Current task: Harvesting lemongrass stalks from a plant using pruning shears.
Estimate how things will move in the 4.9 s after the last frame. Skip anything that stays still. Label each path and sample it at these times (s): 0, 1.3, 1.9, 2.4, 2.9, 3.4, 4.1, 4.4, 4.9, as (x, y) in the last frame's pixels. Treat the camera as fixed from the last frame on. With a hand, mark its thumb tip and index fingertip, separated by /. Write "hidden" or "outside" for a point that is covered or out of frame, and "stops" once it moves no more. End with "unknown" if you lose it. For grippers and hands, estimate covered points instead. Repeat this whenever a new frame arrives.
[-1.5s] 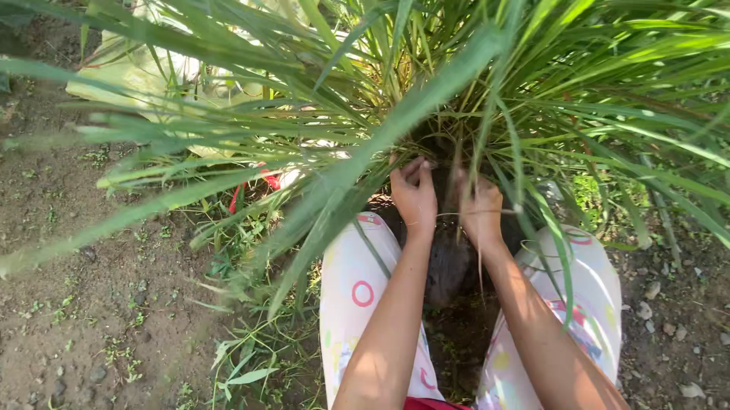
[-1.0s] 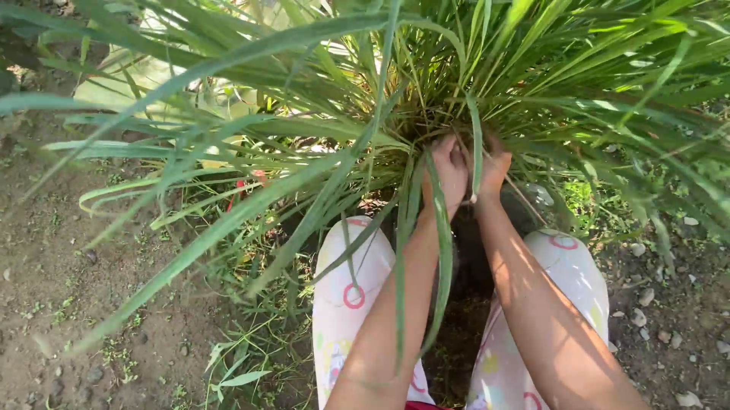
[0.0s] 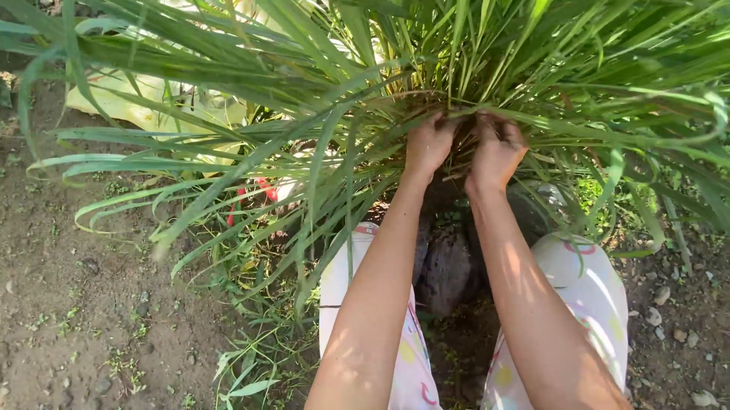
bunch of dry brown lemongrass leaves: (497, 130) (462, 180) (459, 160) (467, 136) (463, 171) (471, 160) (464, 201) (443, 175) (471, 132)
left hand: (456, 118)/(448, 113) (442, 122)/(441, 115) (448, 132)/(447, 126) (446, 122)/(438, 116) (456, 124)/(451, 116) (456, 142)/(462, 132) (427, 125)/(434, 119) (427, 133)/(444, 115) (417, 147)/(432, 128)
right hand: (482, 110)/(485, 105) (450, 174)/(449, 172) (457, 149)/(461, 151) (460, 120)/(470, 118) (467, 159)/(468, 150) (480, 143)/(475, 145) (444, 196)/(456, 217) (435, 182)/(431, 176) (476, 122)/(467, 116)

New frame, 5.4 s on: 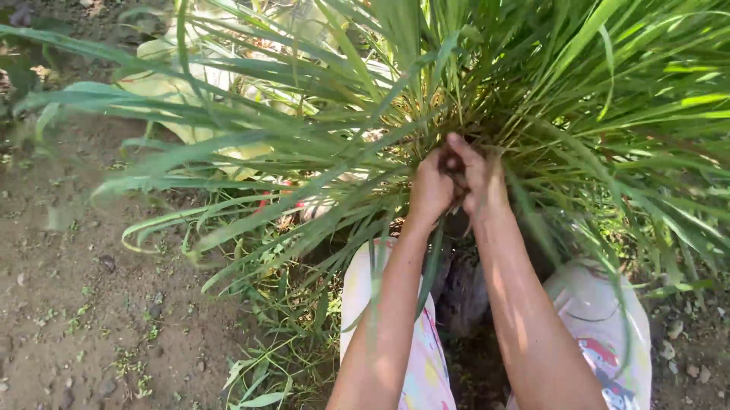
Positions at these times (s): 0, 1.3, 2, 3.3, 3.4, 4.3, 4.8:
bunch of dry brown lemongrass leaves: (454, 166) hidden hidden outside outside outside outside
left hand: (452, 169)/(462, 154) (426, 277)/(428, 265) outside outside outside outside unknown
right hand: (454, 138)/(456, 148) (524, 164)/(493, 177) outside outside outside outside unknown

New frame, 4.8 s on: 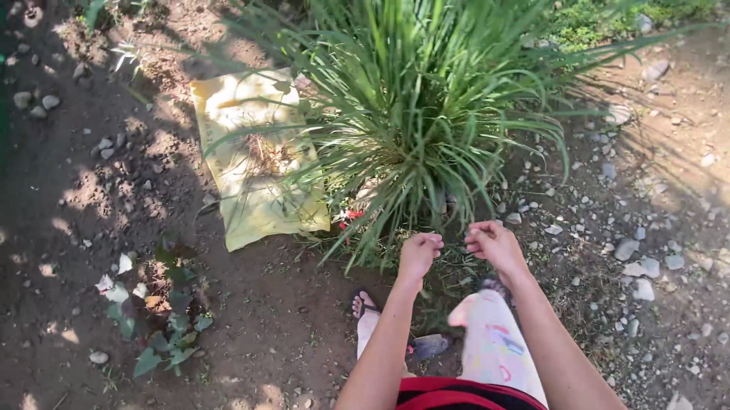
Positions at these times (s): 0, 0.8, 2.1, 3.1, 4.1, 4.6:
left hand: (431, 240)/(438, 238) (523, 201)/(529, 197) (352, 184)/(338, 181) (375, 183)/(367, 180) (355, 183)/(347, 177) (351, 182)/(347, 178)
right hand: (476, 231)/(470, 229) (580, 190)/(570, 190) (371, 171)/(365, 160) (363, 188)/(357, 184) (363, 143)/(358, 140) (356, 163)/(354, 162)

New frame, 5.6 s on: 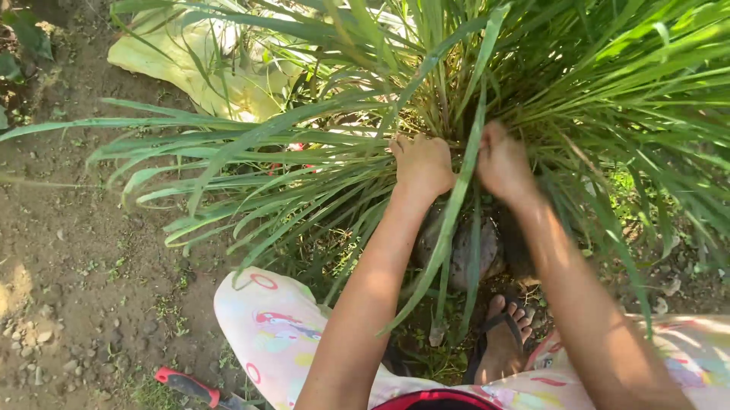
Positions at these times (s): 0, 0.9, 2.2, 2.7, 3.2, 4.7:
handful of dry brown leaf scraps: hidden (518, 163) (508, 161) (504, 138) (512, 153) (519, 156)
left hand: (464, 177)/(435, 153) (465, 159)/(465, 151) (472, 150)/(473, 119) (447, 163)/(467, 130) (452, 163)/(470, 132) (450, 159)/(473, 136)
right hand: (484, 141)/(485, 136) (507, 147)/(499, 150) (481, 141)/(484, 138) (486, 134)/(500, 133) (494, 148)/(493, 145) (494, 143)/(500, 145)

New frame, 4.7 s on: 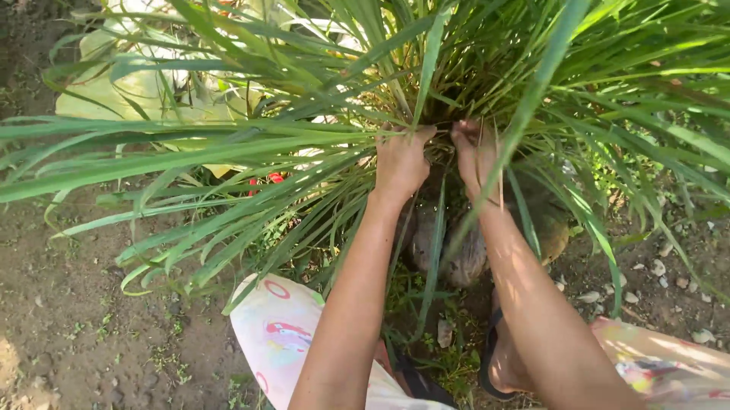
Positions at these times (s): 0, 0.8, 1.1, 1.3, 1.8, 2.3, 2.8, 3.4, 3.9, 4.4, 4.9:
handful of dry brown leaf scraps: (484, 139) (482, 142) (489, 174) (488, 177) (483, 209) (494, 175) (467, 137) (509, 116) (507, 117) (517, 108) (504, 104)
left hand: (414, 152)/(433, 127) (412, 157)/(427, 127) (419, 153)/(426, 129) (409, 159)/(424, 131) (468, 233)/(462, 210) (509, 195)/(518, 186) (433, 126)/(407, 101) (476, 108)/(478, 97) (491, 100)/(478, 86) (441, 137)/(447, 110) (415, 111)/(433, 81)
right hand: (457, 130)/(464, 131) (462, 125)/(452, 135) (484, 153)/(474, 159) (512, 150)/(503, 177) (499, 188)/(483, 212) (543, 192)/(517, 182) (454, 137)/(448, 132) (513, 111)/(501, 99) (512, 112)/(498, 101) (522, 103)/(506, 93) (511, 105)/(500, 90)

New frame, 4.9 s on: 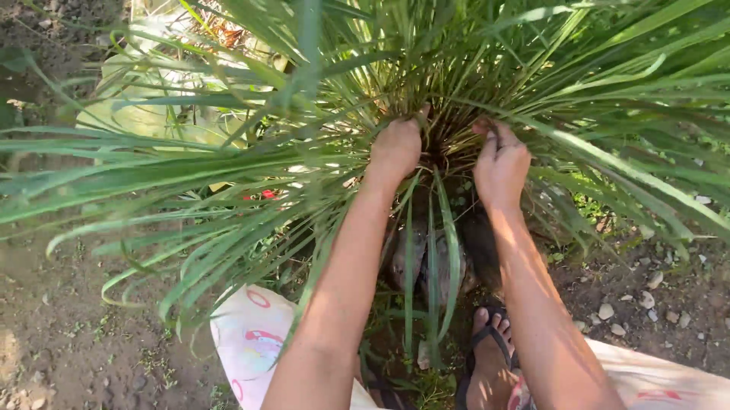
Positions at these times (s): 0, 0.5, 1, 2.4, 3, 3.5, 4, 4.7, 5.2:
handful of dry brown leaf scraps: (488, 132) (435, 141) (482, 126) hidden (462, 130) (460, 129) (463, 131) (465, 140) (464, 133)
left hand: (407, 133)/(425, 105) (432, 138)/(433, 137) (419, 139)/(439, 114) (447, 130)/(440, 118) (444, 118)/(436, 116) (451, 122)/(438, 116) (428, 120)/(423, 108) (423, 125)/(429, 114) (432, 125)/(425, 117)
right hand: (494, 133)/(485, 118) (437, 147)/(430, 128) (489, 121)/(478, 117) (448, 155)/(452, 141) (453, 127)/(456, 120) (450, 126)/(453, 121) (459, 131)/(459, 126) stops

